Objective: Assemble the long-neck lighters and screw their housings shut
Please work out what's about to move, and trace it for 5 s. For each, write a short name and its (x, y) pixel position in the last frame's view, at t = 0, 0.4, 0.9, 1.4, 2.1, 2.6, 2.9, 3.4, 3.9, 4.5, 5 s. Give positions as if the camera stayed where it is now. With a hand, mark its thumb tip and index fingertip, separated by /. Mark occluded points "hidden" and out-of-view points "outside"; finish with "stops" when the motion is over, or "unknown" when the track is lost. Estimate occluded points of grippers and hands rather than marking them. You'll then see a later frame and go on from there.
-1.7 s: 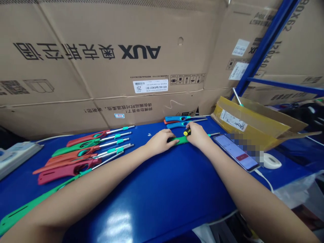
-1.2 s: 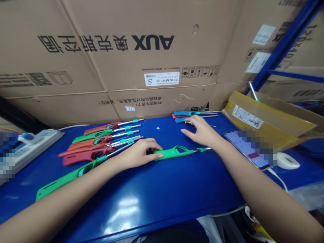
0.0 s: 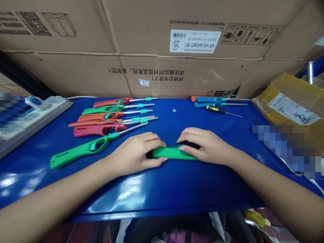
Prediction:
green lighter housing cover half: (173, 152) (171, 139) (172, 135) stops
green lighter housing base half: (173, 157) (172, 155) (174, 154) (173, 156) (173, 157) (170, 162) (172, 162) (171, 158) (171, 160) (171, 158) (173, 164)
clear lighter fuel tank: hidden (164, 157) (164, 157) (163, 158) (166, 154) (161, 152) (161, 152) (159, 142) stops
teal lighter trigger: hidden (182, 151) (182, 151) (182, 151) (182, 151) (182, 151) (183, 157) (179, 151) (176, 148) (170, 145) (168, 139)
metal lighter neck with igniter wires: hidden hidden hidden hidden (223, 147) (225, 147) (226, 147) (228, 147) (226, 146) (199, 147) (200, 143)
left hand: (166, 159)/(168, 151) (161, 140)/(164, 135) (165, 162)/(167, 156) (165, 163)/(166, 158) (167, 159)/(167, 156) (162, 156)/(162, 155) (164, 155)/(167, 148) (166, 165)/(166, 157) (169, 154)/(168, 149) (169, 165)/(163, 154) (169, 175)/(165, 160)
right hand: (181, 149)/(179, 146) (185, 140)/(178, 132) (186, 138)/(181, 138) (185, 142)/(182, 140) (182, 156)/(181, 154) (187, 153)/(189, 158) (183, 163)/(188, 156) (182, 153)/(189, 155) (182, 153)/(184, 152) (191, 150)/(191, 147) (195, 143)/(196, 142)

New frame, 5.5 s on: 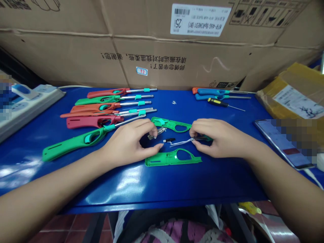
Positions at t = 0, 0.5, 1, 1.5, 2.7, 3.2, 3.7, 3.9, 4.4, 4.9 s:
green lighter housing base half: (171, 159) (171, 159) (171, 159) (171, 159) (171, 159) (170, 152) (169, 150) stops
clear lighter fuel tank: (156, 134) (156, 134) (156, 134) (156, 134) (155, 136) (162, 130) stops
teal lighter trigger: (160, 122) (161, 126) (159, 127) (164, 130) (175, 129) stops
metal lighter neck with igniter wires: (200, 138) (194, 140) (223, 133) (223, 133) (225, 132) (204, 136) (197, 134) (194, 136) (181, 144) (181, 139)
left hand: (161, 145)/(155, 138) (155, 129)/(165, 123) (155, 127)/(157, 125) (159, 130)/(160, 125) (163, 144)/(162, 137) (162, 160)/(161, 150) (163, 156)/(160, 146) (164, 145)/(151, 145) (175, 151)/(174, 145) (169, 142)/(167, 141)
right hand: (196, 142)/(195, 141) (185, 142)/(183, 139) (180, 142)/(173, 135) (181, 138)/(175, 129) (183, 138)/(177, 136) (201, 139)/(199, 139) (192, 138)/(194, 137) (191, 140)/(190, 139) (182, 150)/(181, 147) (190, 144)/(189, 142)

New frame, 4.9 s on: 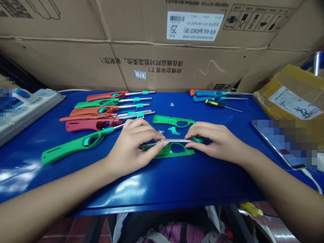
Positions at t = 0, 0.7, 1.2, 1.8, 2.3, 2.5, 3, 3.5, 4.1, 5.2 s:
green lighter housing base half: (169, 151) (169, 151) (169, 151) (167, 148) (166, 148) (165, 147) (165, 144) (166, 144) (167, 145) (167, 147)
metal lighter neck with igniter wires: (178, 140) (180, 141) (185, 141) (194, 145) (197, 146) (196, 144) (193, 140) (190, 141) (187, 143) (196, 141)
left hand: (167, 144)/(164, 143) (168, 146)/(169, 147) (165, 145)/(167, 146) (161, 155)/(163, 143) (159, 154)/(162, 134) (161, 153)/(163, 138) (160, 151)/(162, 141) (161, 148)/(163, 143) (167, 143)/(168, 138) (169, 145)/(172, 142)
right hand: (188, 146)/(187, 143) (183, 145)/(178, 144) (189, 144)/(185, 144) (199, 149)/(195, 147) (198, 149)/(195, 151) (197, 145)/(192, 148) (194, 143)/(187, 141) (185, 145)/(184, 145) (184, 147)/(182, 147) (180, 150)/(178, 147)

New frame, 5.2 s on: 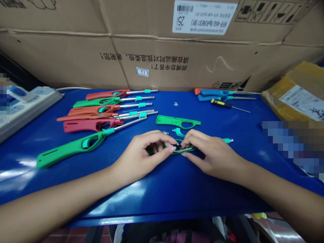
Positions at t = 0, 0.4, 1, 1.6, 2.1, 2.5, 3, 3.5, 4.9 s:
teal lighter trigger: (178, 132) (178, 132) (178, 132) (178, 132) (178, 132) (178, 132) (178, 132) (178, 132) (178, 148)
metal lighter neck with igniter wires: (205, 144) (206, 145) (207, 146) (205, 147) (202, 145) (204, 143) (196, 149) hidden hidden
left hand: (174, 149)/(178, 146) (175, 149)/(178, 146) (174, 147)/(176, 145) (170, 146)/(172, 144) (167, 147)/(172, 145) (166, 148)/(170, 146) (168, 150)/(172, 148) (168, 152)/(171, 149) (170, 149)/(171, 149)
right hand: (186, 153)/(183, 150) (186, 152)/(184, 150) (185, 154)/(187, 152) (193, 155)/(194, 158) (196, 150)/(189, 146) (194, 146)/(196, 148) (193, 141)/(191, 141) (186, 136)/(187, 136) (188, 148)/(189, 152)

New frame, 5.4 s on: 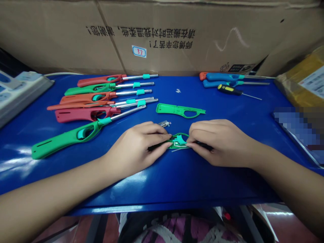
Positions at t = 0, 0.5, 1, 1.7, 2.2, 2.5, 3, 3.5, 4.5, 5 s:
green lighter housing base half: (172, 144) (172, 144) (174, 143) (173, 141) (173, 140) (173, 139) (172, 138) (168, 138) stops
clear lighter fuel tank: (165, 124) (165, 124) (165, 124) (165, 124) (165, 124) (165, 124) (165, 124) (159, 126) (160, 130) (158, 128)
left hand: (171, 145)/(175, 140) (170, 151)/(175, 140) (169, 150)/(175, 139) (168, 148)/(175, 140) (169, 146)/(174, 138) (169, 146)/(174, 138) (168, 145)/(176, 134) (160, 129)/(162, 123) (164, 126)/(159, 127) (166, 131)/(160, 129)
right hand: (191, 142)/(192, 146) (192, 144)/(194, 151) (192, 144)/(195, 150) (189, 140)/(194, 140) (191, 139)/(189, 140) (191, 139)/(190, 140) (191, 136)/(186, 137) (190, 145)/(182, 141) stops

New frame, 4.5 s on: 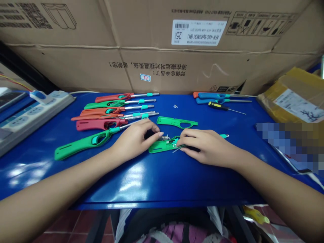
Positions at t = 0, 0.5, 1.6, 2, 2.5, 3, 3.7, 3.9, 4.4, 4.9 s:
green lighter housing base half: (165, 145) (165, 144) (170, 138) stops
clear lighter fuel tank: (159, 138) (158, 136) (165, 144) (166, 144) (166, 145) (166, 145) (168, 147) stops
left hand: (163, 135)/(159, 135) (164, 138)/(160, 137) (168, 148)/(170, 148) (168, 149)/(170, 147) (168, 150)/(170, 148) (169, 150)/(170, 148) (169, 152)/(169, 150) stops
right hand: (183, 148)/(178, 147) (183, 146)/(179, 146) (181, 145)/(179, 146) (180, 145)/(177, 147) (179, 145)/(177, 147) (179, 146)/(177, 148) (179, 148)/(177, 151) stops

